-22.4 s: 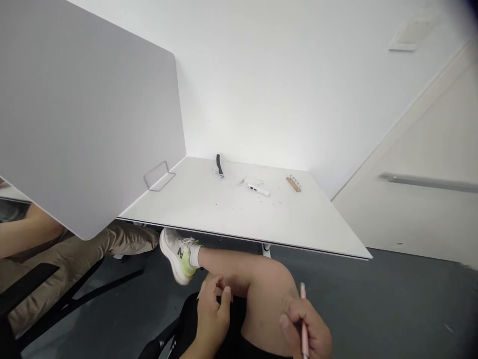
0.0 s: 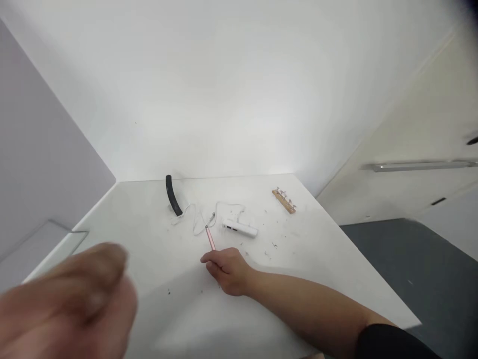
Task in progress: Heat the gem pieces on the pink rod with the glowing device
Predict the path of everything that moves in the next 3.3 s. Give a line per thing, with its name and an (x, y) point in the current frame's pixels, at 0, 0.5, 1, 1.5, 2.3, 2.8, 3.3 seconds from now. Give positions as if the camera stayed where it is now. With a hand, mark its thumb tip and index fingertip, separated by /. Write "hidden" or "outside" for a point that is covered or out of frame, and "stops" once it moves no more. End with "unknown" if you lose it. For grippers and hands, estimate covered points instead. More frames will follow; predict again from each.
pink rod with metal tip: (212, 243) (217, 247) (202, 237) (197, 238) (198, 238) (199, 237) (202, 236)
wooden strip with metal clips: (284, 200) (284, 200) (284, 200) (284, 200) (289, 206) (289, 224) (273, 278)
right hand: (214, 264)/(207, 263) (215, 270)/(212, 271) (218, 286)/(211, 273) (295, 219)/(316, 205) (297, 215)/(307, 205) (301, 235)/(307, 221) (295, 286)/(293, 261)

